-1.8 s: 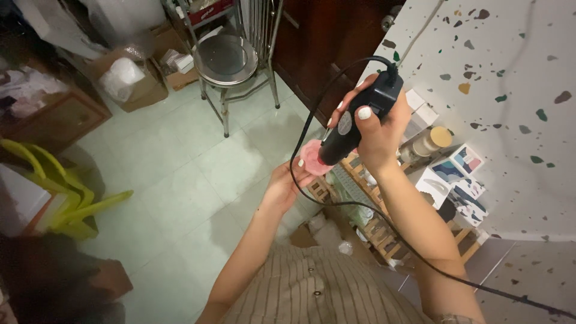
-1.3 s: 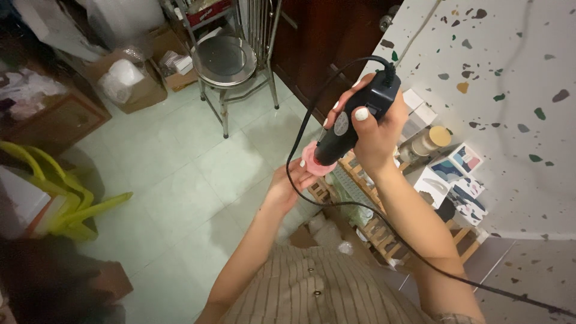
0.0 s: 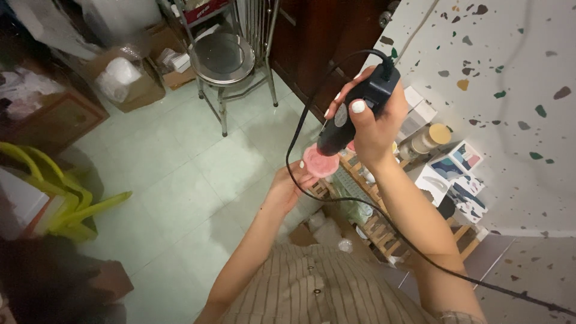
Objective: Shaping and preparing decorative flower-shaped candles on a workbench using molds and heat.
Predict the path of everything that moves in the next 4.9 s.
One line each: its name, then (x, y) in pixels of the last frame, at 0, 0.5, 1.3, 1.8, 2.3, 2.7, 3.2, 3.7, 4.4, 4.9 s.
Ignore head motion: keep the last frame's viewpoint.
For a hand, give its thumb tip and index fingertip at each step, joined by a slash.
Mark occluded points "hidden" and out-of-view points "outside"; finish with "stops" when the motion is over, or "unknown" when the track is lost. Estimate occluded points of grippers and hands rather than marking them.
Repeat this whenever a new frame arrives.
pale pink faceted flower mold: (320, 160) (317, 156) (314, 156) (323, 161) (323, 158) (320, 156) (316, 151) (316, 149) (326, 157) (323, 152)
left hand: (302, 160)/(312, 161) (298, 157)/(309, 159) (303, 155)/(313, 153) (305, 159)/(314, 160) (305, 159)/(315, 160) (303, 158)/(312, 158) (305, 154)/(311, 149) (307, 152)/(313, 147) (314, 158)/(320, 152) (307, 154)/(316, 153)
right hand: (357, 100)/(360, 78) (355, 100)/(362, 79) (359, 102)/(359, 83) (370, 100)/(372, 82) (360, 99)/(368, 82) (359, 97)/(366, 85) (357, 99)/(364, 86) (359, 101)/(365, 88) (363, 95)/(369, 82) (362, 98)/(372, 85)

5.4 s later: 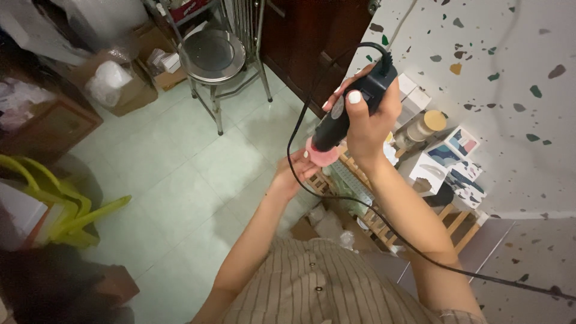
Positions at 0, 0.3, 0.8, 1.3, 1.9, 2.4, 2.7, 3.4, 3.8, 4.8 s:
black corded heat gun: (354, 105) (362, 107) (360, 107) (372, 109) (374, 107) (372, 109) (368, 108) (370, 107) (375, 116) (502, 254)
pale pink faceted flower mold: (322, 152) (318, 150) (325, 155) (319, 147) (319, 146) (319, 147) (320, 148) (323, 150) (322, 149) (296, 156)
left hand: (306, 151)/(314, 149) (305, 155)/(310, 152) (310, 157)/(315, 153) (305, 153)/(310, 147) (306, 153)/(311, 145) (304, 148)/(313, 146) (303, 147)/(313, 148) (306, 150)/(314, 150) (309, 151)/(316, 150) (275, 163)/(281, 158)
right hand: (354, 91)/(360, 73) (360, 89)/(369, 74) (361, 91)/(368, 77) (379, 93)/(384, 78) (382, 91)/(387, 76) (383, 96)/(386, 78) (380, 94)/(381, 78) (380, 93)/(384, 75) (375, 102)/(385, 86) (514, 250)/(520, 265)

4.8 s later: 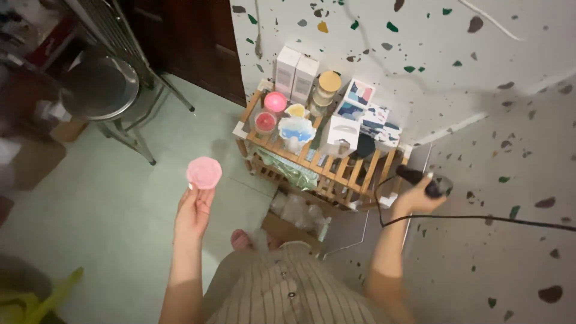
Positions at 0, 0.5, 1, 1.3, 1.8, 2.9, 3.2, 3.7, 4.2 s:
pale pink faceted flower mold: (204, 173) (111, 235) outside outside outside outside stops
left hand: (192, 185)/(199, 177) (124, 240)/(118, 221) outside outside outside outside outside outside outside

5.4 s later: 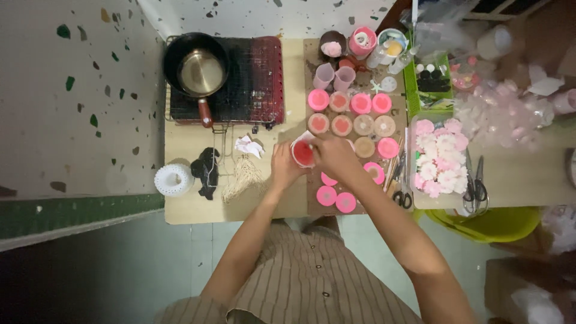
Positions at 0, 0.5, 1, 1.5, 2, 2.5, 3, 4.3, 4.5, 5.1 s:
small plastic pitcher of red wax: (303, 151) (309, 150) (313, 147) (314, 147) (314, 148) (315, 147) (315, 148) (328, 150) (331, 154) (341, 155)
thin metal stirring spoon: (309, 147) (316, 148) (317, 147) (315, 142) (316, 143) (318, 140) (321, 141) (402, 181) (395, 177) (402, 154)
left hand: (311, 169)/(296, 141) (316, 167)/(303, 139) (320, 162)/(307, 137) (322, 164)/(307, 138) (320, 164)/(307, 139) (322, 164)/(309, 136) (321, 164)/(308, 141) (332, 168)/(324, 142) (336, 171)/(330, 145) (340, 170)/(323, 143)
right hand: (312, 152)/(310, 148) (318, 150)/(317, 148) (319, 148)/(315, 143) (321, 146)/(321, 145) (322, 148)/(319, 146) (322, 148)/(320, 145) (323, 150)/(319, 145) (410, 197)/(411, 191) (399, 194)/(397, 192) (332, 180)/(355, 164)

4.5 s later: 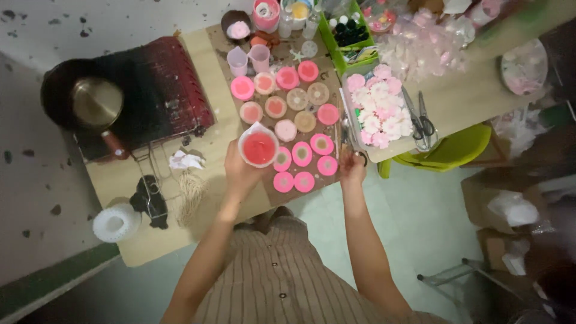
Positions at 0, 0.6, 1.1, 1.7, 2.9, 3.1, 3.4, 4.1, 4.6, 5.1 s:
small plastic pitcher of red wax: (258, 147) (272, 143) (261, 140) (263, 147) (285, 156) (285, 155) (284, 155) (288, 151) stops
white paper cup: hidden hidden (253, 158) (228, 150) (221, 151) (219, 151) stops
thin metal stirring spoon: (349, 140) (339, 118) stops
left hand: (273, 160)/(256, 137) (280, 157)/(251, 136) (275, 153)/(245, 137) (250, 158)/(218, 146) (241, 165)/(214, 145) (240, 169)/(214, 149) (237, 177)/(209, 157) (233, 177)/(204, 160) (236, 175)/(208, 158) (238, 175)/(210, 158)
right hand: (357, 154)/(355, 153) (272, 171)/(289, 147) (272, 158)/(276, 152) (281, 161)/(282, 158) (300, 157)/(298, 152) (300, 156)/(299, 152) (300, 155)/(298, 151) (302, 152)/(300, 149) stops

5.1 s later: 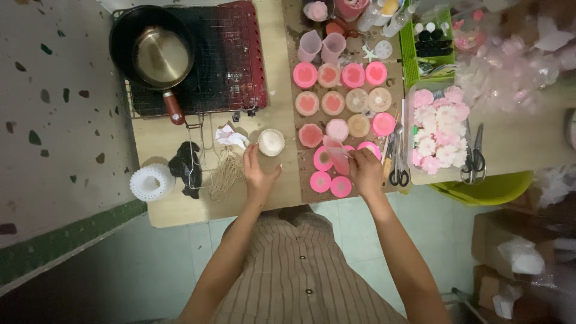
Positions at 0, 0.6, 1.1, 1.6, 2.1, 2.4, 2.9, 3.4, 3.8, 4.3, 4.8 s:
small plastic pitcher of red wax: (337, 155) (341, 152) (342, 152) (340, 152) (340, 151) (341, 145) (336, 140) (268, 134) (272, 142) stops
left hand: (280, 167)/(257, 144) (275, 167)/(254, 145) (271, 167)/(249, 145) (269, 166)/(248, 146) (267, 165)/(246, 147) (265, 166)/(245, 147) (254, 167)/(247, 153) (252, 171)/(249, 162) (257, 176)/(255, 168) (282, 181)/(285, 172) (306, 171)/(306, 157)
right hand: (351, 157)/(351, 153) (355, 154)/(356, 149) (361, 153)/(360, 146) (357, 150)/(352, 142) (355, 150)/(354, 143) (359, 147)/(358, 142) (356, 142)/(356, 138) (287, 139)/(289, 135) (283, 150)/(286, 141) (339, 182)/(340, 171) (394, 168)/(395, 167)

